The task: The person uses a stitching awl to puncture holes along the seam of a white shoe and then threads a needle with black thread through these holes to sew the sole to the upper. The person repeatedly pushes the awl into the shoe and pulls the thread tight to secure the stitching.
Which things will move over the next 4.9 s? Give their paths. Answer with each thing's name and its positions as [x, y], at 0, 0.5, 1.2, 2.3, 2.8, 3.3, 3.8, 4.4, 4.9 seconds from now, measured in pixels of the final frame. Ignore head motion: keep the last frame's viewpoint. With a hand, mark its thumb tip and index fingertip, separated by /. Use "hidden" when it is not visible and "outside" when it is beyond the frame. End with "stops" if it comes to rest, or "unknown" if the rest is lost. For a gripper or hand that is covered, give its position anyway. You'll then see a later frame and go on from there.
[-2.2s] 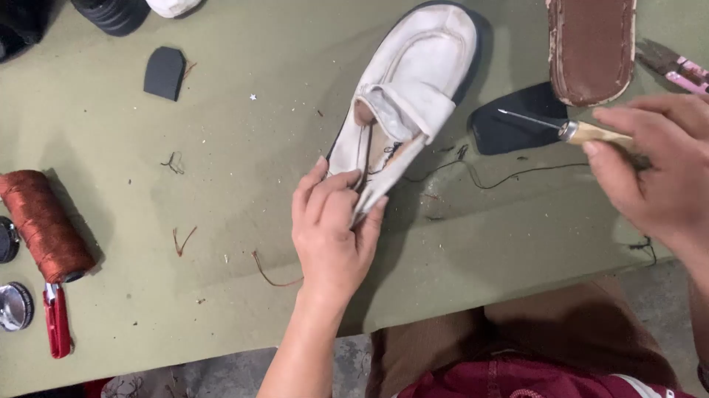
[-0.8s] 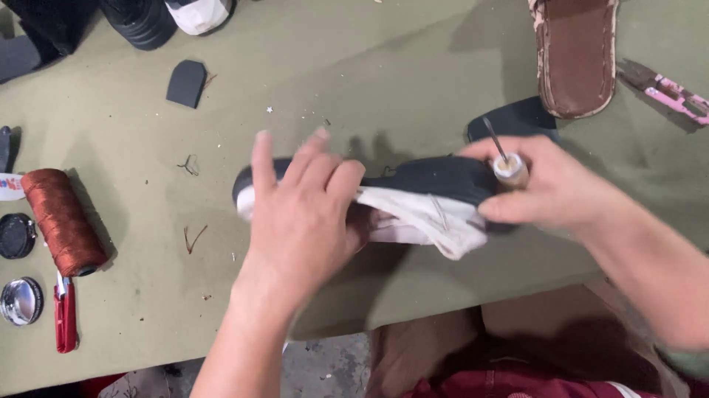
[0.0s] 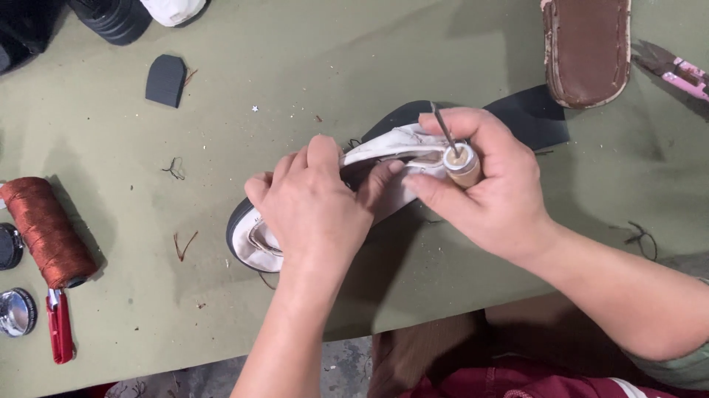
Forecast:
white shoe with black sole: [360, 182] [358, 179] [356, 182] [352, 190] [345, 193] [346, 196] [348, 189] [352, 176] [353, 178]
wooden-handled stitching awl: [460, 159] [479, 155] [492, 163] [493, 166] [493, 166] [497, 162] [518, 152] [566, 146] [536, 136]
left hand: [395, 160]/[332, 177] [358, 180]/[336, 166] [360, 188]/[346, 200] [359, 187]/[349, 203] [349, 191]/[349, 203] [267, 210]/[252, 214] [357, 193]/[348, 167] [363, 192]/[373, 199] [370, 167]/[378, 171]
right hand: [414, 178]/[430, 129] [434, 159]/[439, 145] [441, 167]/[446, 159] [442, 173]/[446, 165] [444, 174]/[449, 168] [449, 167]/[450, 163] [457, 165]/[462, 159] [493, 164]/[499, 158] [483, 162]/[487, 154]

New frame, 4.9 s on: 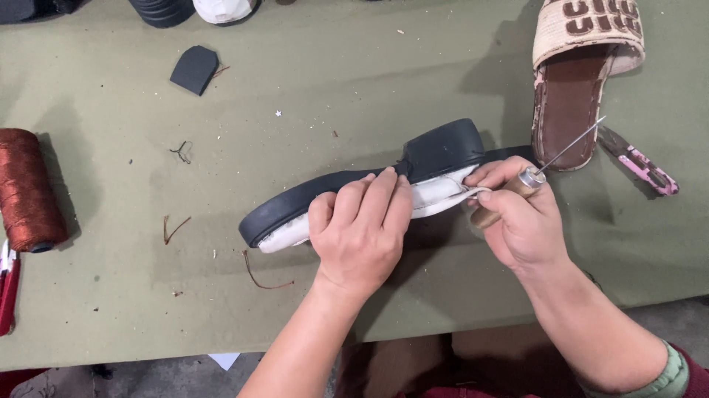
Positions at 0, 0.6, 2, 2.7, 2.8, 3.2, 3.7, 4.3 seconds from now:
white shoe with black sole: [368, 190] [367, 175] [356, 155] stops
wooden-handled stitching awl: [525, 184] [528, 185] [434, 202] [433, 201] [433, 201] [430, 200] [419, 190] [421, 191]
left hand: [395, 179]/[399, 185] [383, 162]/[394, 164] [360, 140]/[370, 132] [360, 141]/[370, 134] [359, 142]/[370, 132] [364, 139]/[370, 132] [364, 127]/[361, 122] [364, 129]/[359, 128]
right hand: [479, 199]/[483, 192] [483, 190]/[485, 179] [439, 216]/[431, 210] [439, 215]/[429, 208] [438, 214]/[429, 209] [438, 213]/[428, 207] [423, 200]/[413, 204] [428, 198]/[412, 201]

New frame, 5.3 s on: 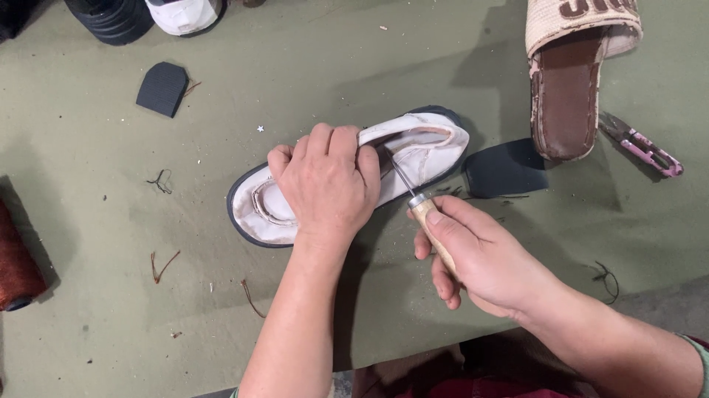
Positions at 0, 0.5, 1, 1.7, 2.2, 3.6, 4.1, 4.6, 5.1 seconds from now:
white shoe with black sole: [349, 175] [351, 176] [352, 175] [350, 173] [349, 172] [341, 143] [338, 143] [340, 148] [341, 152]
wooden-handled stitching awl: [422, 208] [417, 207] [411, 203] [407, 195] [404, 190] [415, 223] [409, 216] [415, 216] [424, 225]
left hand: [356, 145]/[352, 144] [354, 149]/[352, 155] [352, 148]/[352, 155] [348, 151]/[350, 158] [349, 152]/[350, 160] [347, 129]/[351, 143] [349, 129]/[348, 132] [351, 134]/[353, 138] [355, 136]/[355, 144]
right hand: [432, 213]/[408, 217] [424, 211]/[402, 218] [414, 213]/[402, 221] [410, 205]/[403, 214] [406, 204]/[413, 201] [409, 240]/[413, 233] [411, 237]/[406, 245] [416, 230]/[421, 245] [428, 249]/[436, 239]

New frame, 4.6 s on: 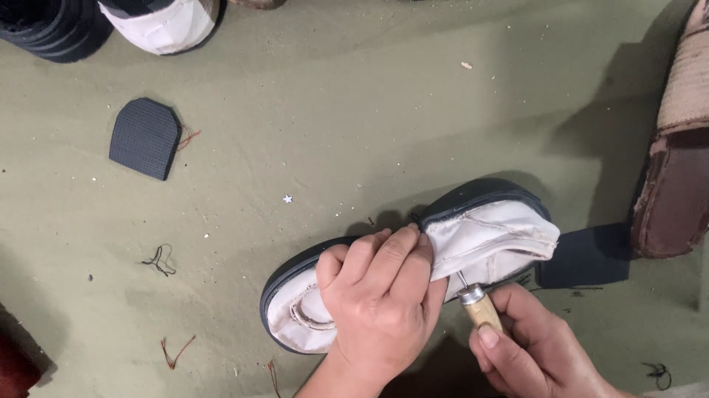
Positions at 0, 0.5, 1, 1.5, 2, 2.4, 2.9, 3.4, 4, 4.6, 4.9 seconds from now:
wooden-handled stitching awl: [476, 303] [478, 296] [475, 286] [470, 286] [478, 278] [497, 268] [471, 279] [473, 270] [466, 266] [467, 280] [468, 283]
left hand: [428, 248]/[427, 245] [432, 251]/[428, 251] [427, 249]/[425, 248] [426, 249]/[425, 250] [418, 248]/[421, 256] [411, 259]/[421, 258] [427, 255]/[424, 250] [420, 257]/[421, 254] [421, 251]/[419, 253] stops
right hand: [481, 331]/[481, 339] [482, 331]/[491, 315] [480, 330]/[496, 303] [472, 321]/[489, 314] [485, 312]/[491, 300] [512, 295]/[506, 289] [474, 313]/[474, 302] [482, 306]/[486, 268] [462, 317]/[484, 269] [469, 320]/[465, 249] [472, 324]/[468, 247]

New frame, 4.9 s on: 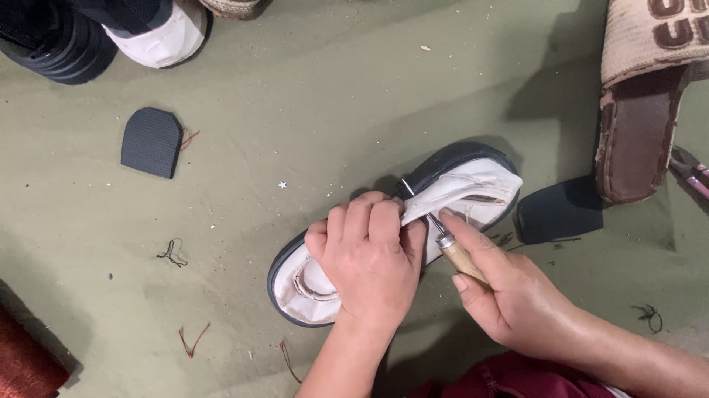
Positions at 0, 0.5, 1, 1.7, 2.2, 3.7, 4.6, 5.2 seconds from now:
white shoe with black sole: [394, 232] [403, 235] [402, 231] [404, 229] [408, 233] [475, 317] [432, 280] [425, 280]
wooden-handled stitching awl: [451, 247] [461, 258] [456, 258] [459, 264] [462, 266] hidden hidden hidden
black stitching thread: hidden hidden hidden hidden hidden [473, 308] [488, 275] [536, 309]
left hand: [399, 215]/[395, 214] [417, 212]/[421, 211] [415, 208]/[416, 217] [412, 208]/[408, 213] [412, 220]/[421, 226] [469, 307]/[455, 299] [488, 252]/[477, 252] [543, 283]/[551, 271]
right hand: [459, 283]/[448, 214] [472, 295]/[454, 230] [448, 276]/[461, 245] [460, 283]/[459, 247] [462, 290]/[465, 256] [525, 319]/[514, 318] [491, 303]/[487, 293] [484, 293]/[483, 284]

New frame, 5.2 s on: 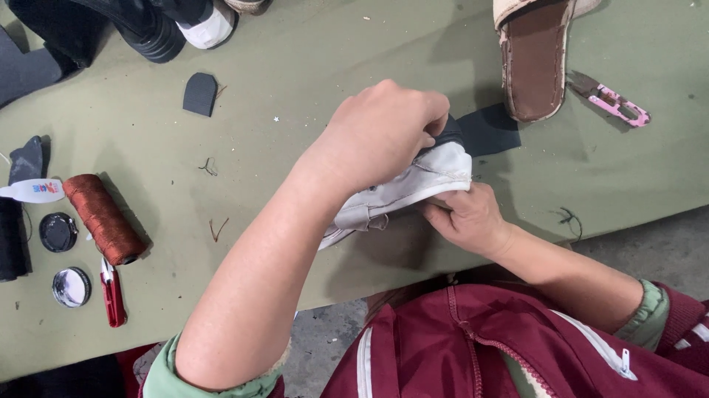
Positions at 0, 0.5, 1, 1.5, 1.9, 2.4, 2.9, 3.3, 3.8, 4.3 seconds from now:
white shoe with black sole: [382, 190] [382, 179] [376, 180] [373, 179] [373, 177] [373, 174] [372, 177] [372, 175] [366, 170] [361, 153]
wooden-handled stitching awl: hidden [434, 189] [433, 188] [438, 200] [442, 209] [447, 222] [451, 222] [452, 222] [483, 193] [490, 118]
black stitching thread: [421, 166] [385, 163] hidden hidden hidden hidden hidden hidden [422, 161] [379, 133]
left hand: [421, 144]/[428, 137] [364, 178]/[374, 179] [373, 185]/[376, 177] [380, 177]/[375, 183] [376, 166]/[377, 190] [353, 170]/[365, 153] [358, 170]/[370, 151] [357, 173]/[368, 150] [371, 168]/[357, 146] [352, 153]/[354, 141]
right hand: [431, 203]/[428, 192] [429, 192]/[429, 187] [423, 187]/[436, 190] [422, 190]/[429, 200] [421, 196]/[419, 219] [426, 199]/[423, 225] [428, 199]/[430, 230] [425, 200]/[426, 233] [482, 202]/[462, 177] [476, 120]/[493, 92]

